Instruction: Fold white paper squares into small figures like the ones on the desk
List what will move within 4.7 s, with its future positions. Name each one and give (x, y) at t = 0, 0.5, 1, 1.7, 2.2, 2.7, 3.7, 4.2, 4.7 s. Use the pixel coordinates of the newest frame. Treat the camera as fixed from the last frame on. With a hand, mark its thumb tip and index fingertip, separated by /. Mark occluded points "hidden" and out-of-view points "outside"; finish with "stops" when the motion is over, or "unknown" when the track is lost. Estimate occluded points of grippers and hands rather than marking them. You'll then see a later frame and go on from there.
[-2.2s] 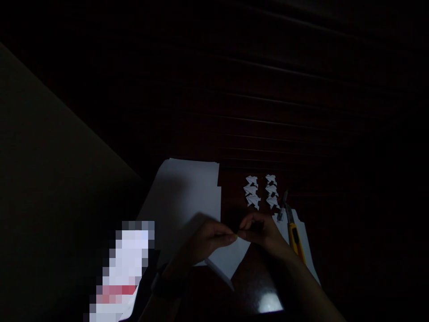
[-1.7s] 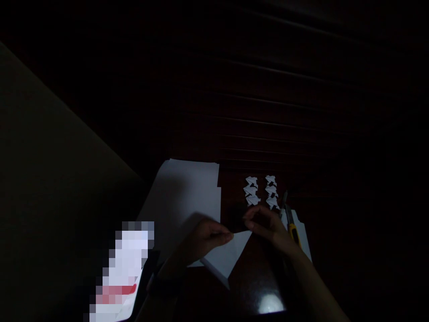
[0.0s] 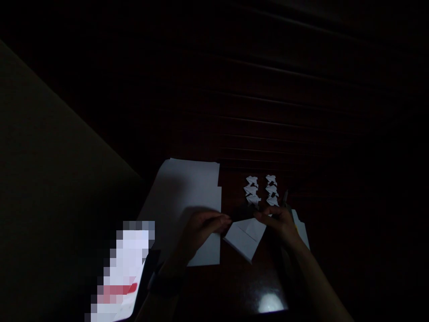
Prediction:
white paper being folded: (245, 237) (237, 230) (235, 229) (243, 238) (241, 236) (236, 217) (226, 203) (234, 205) (232, 237)
left hand: (227, 222)/(233, 221) (233, 221)/(237, 219) (229, 214)/(231, 216) (223, 222)/(229, 217) (221, 211)/(226, 209) (229, 213)/(232, 213) (225, 209)/(229, 208) unknown
right hand: (256, 215)/(262, 223) (256, 208)/(250, 210) (245, 227)/(239, 218) (250, 228)/(245, 226) (247, 230)/(241, 218) (246, 217)/(242, 221) (244, 214)/(248, 200) (256, 208)/(254, 208) (258, 222)/(255, 227)

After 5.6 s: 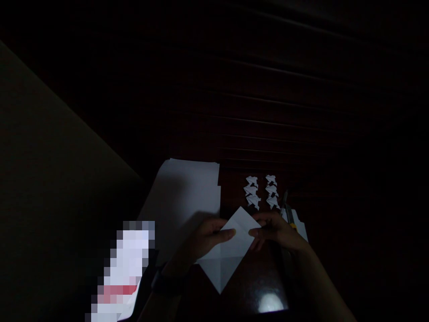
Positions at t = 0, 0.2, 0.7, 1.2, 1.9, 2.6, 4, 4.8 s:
white paper being folded: (227, 249) (228, 249) (226, 252) (229, 251) (229, 254) (243, 234) (251, 237) (232, 230)
left hand: (235, 232)/(240, 234) (233, 230)/(241, 228) (228, 227)/(235, 224) (235, 229)/(238, 233) (238, 230)/(237, 236) (236, 219)/(233, 201) (222, 210)/(222, 200) (230, 213)/(226, 206)
right hand: (253, 233)/(244, 224) (254, 230)/(243, 219) (258, 229)/(252, 227) (246, 226)/(247, 231) (251, 220)/(255, 234) (242, 216)/(239, 212) (251, 221)/(245, 217) (241, 219)/(237, 218)

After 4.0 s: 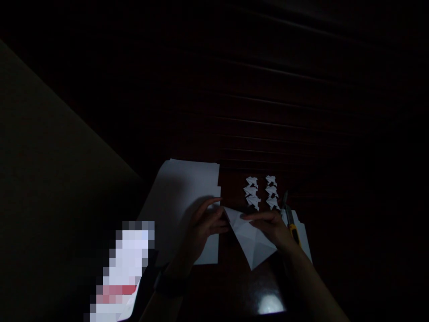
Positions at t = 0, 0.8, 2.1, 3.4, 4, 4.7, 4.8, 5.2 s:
white paper being folded: (251, 238) (232, 231) (235, 234) (235, 239) (234, 240) (233, 246) stops
left hand: (222, 211)/(222, 200) (229, 213)/(226, 207) (237, 222)/(238, 217) (239, 227)/(238, 216) (240, 226)/(241, 215) (239, 228)/(242, 223) stops
right hand: (250, 222)/(244, 217) (241, 220)/(237, 218) (249, 215)/(250, 209) (250, 215)/(249, 216) (248, 215)/(245, 217) (250, 222)/(250, 219) stops

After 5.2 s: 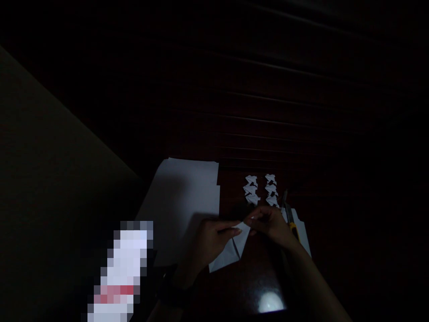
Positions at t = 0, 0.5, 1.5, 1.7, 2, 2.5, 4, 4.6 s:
white paper being folded: (233, 247) (232, 244) (233, 243) (233, 243) (233, 244) (233, 244) (237, 240) (234, 234)
left hand: (238, 230)/(241, 222) (237, 225)/(242, 219) (237, 225)/(242, 220) (237, 225)/(242, 220) (237, 225)/(244, 221) (238, 226)/(244, 221) (236, 220)/(238, 222) (231, 216)/(233, 218)
right hand: (248, 222)/(248, 220) (248, 218)/(248, 216) (247, 215)/(252, 214) (247, 216)/(251, 216) (248, 219)/(247, 220) (248, 217)/(248, 217) (243, 217)/(249, 228) (241, 220)/(247, 232)

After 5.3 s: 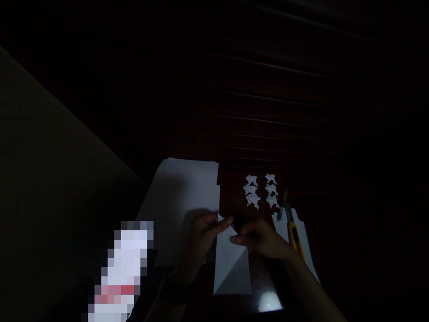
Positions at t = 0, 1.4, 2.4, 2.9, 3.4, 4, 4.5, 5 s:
white paper being folded: (231, 259) (255, 289) (257, 273) (243, 266) (234, 258) (237, 247) (241, 229) (240, 225)
left hand: (230, 220)/(229, 227) (236, 258)/(237, 268) (225, 226)/(229, 226) (228, 220)/(228, 229) (223, 214)/(223, 225) (209, 209)/(215, 215) (238, 224)/(239, 223) (233, 220)/(232, 228)
right hand: (234, 241)/(245, 250) (246, 267)/(254, 269) (250, 248)/(262, 253) (246, 240)/(246, 248) (251, 246)/(245, 252) (242, 240)/(235, 221) (249, 213)/(246, 212) (249, 217)/(246, 216)

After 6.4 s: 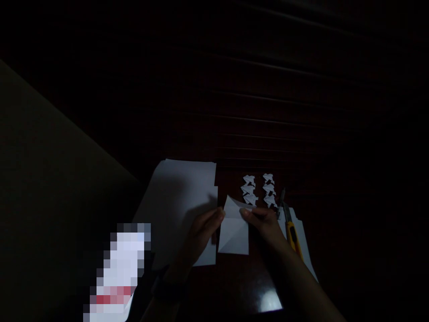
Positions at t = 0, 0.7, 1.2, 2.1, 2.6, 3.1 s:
white paper being folded: (235, 226) (230, 228) (228, 230) (232, 233) (240, 232) (237, 237)
left hand: (224, 215)/(231, 214) (225, 215)/(225, 209) (226, 215)/(226, 207) (228, 220)/(231, 218) (227, 215)/(234, 212) (232, 226)/(235, 213)
right hand: (245, 213)/(241, 217) (241, 215)/(241, 229) (247, 209)/(246, 220) (244, 209)/(243, 215) (243, 212)/(246, 209) (243, 218)/(243, 209)

